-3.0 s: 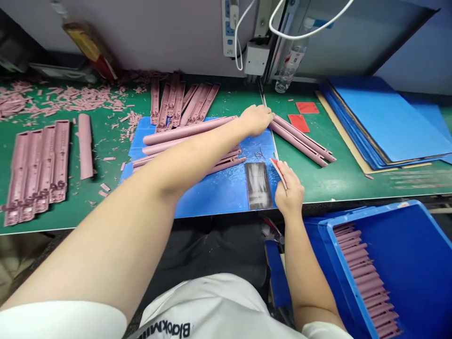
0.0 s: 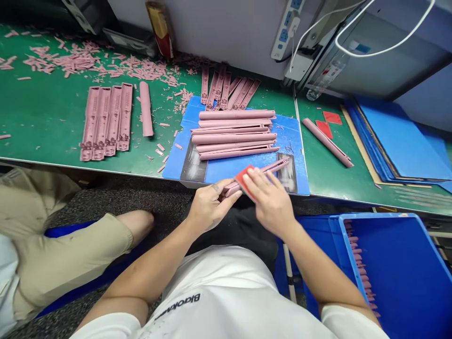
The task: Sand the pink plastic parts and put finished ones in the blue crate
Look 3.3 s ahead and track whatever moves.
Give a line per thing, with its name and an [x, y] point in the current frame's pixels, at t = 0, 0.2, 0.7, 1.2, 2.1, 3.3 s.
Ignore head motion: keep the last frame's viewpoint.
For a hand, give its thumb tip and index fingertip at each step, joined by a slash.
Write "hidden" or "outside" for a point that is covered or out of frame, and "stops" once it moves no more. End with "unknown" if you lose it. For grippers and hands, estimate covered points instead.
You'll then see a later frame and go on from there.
red sanding pad: [246, 180] [270, 162] [311, 163] [305, 163] [308, 185] [298, 164]
long pink plastic part: [257, 175] [253, 176] [259, 151] [244, 114] hidden hidden
long pink plastic part: [328, 142] [328, 142] [328, 142] [328, 142] [285, 154] [264, 175]
left hand: [239, 190]/[237, 180] [236, 190]/[234, 180] [229, 162]/[229, 157] [232, 115]/[224, 107] [267, 149]/[267, 146] [242, 188]/[245, 179]
right hand: [272, 183]/[255, 163] [275, 179]/[262, 159] [308, 170]/[307, 153] [305, 171]/[302, 153] [306, 186]/[303, 171] [296, 180]/[287, 160]

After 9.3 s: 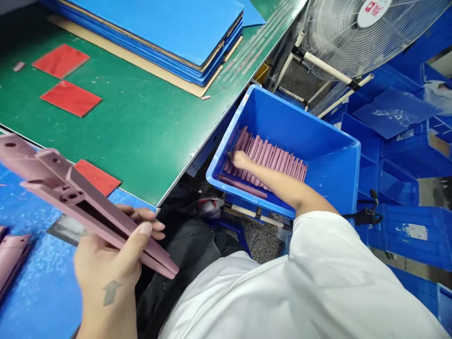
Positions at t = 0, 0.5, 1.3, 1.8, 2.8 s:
long pink plastic part: [102, 224] [111, 225] [169, 144] [180, 172] [176, 187]
long pink plastic part: [81, 188] [90, 193] [245, 129] [243, 189] [267, 195]
left hand: [157, 226]/[131, 212] [157, 226]/[135, 215] [207, 172]/[195, 176] [200, 196]/[188, 183] [193, 203]/[182, 194]
right hand: [226, 154]/[232, 155] [226, 159]/[233, 146] [246, 180]/[245, 171] [247, 197]/[247, 196] [258, 195]/[252, 189]

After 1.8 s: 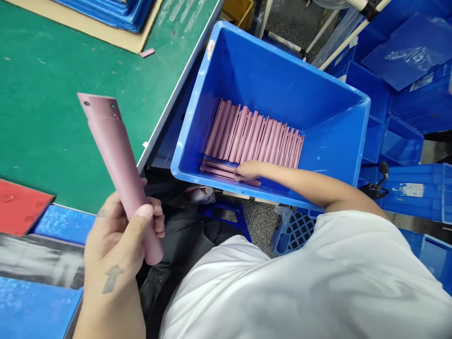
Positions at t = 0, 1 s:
long pink plastic part: [121, 174] [134, 189]
long pink plastic part: [233, 172] [260, 175]
left hand: [156, 202]/[145, 184] [159, 206]/[148, 195]
right hand: [238, 180]/[239, 179] [250, 177]/[244, 171]

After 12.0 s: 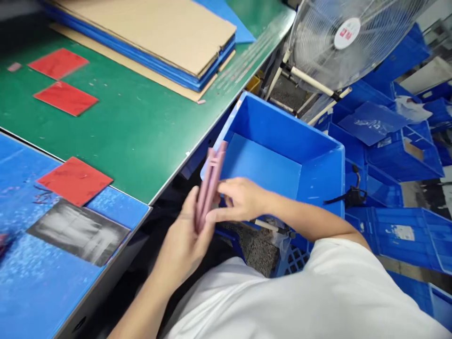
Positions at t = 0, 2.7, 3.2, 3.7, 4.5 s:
bunch of pink plastic parts: hidden [209, 99] [238, 163] [243, 162] [239, 166]
left hand: [211, 220]/[194, 193] [207, 81]/[185, 84] [262, 150]/[248, 137] [254, 143]/[255, 133] [189, 218]/[188, 212]
right hand: [207, 201]/[216, 198] [189, 122]/[192, 113] [243, 150]/[241, 154] unknown

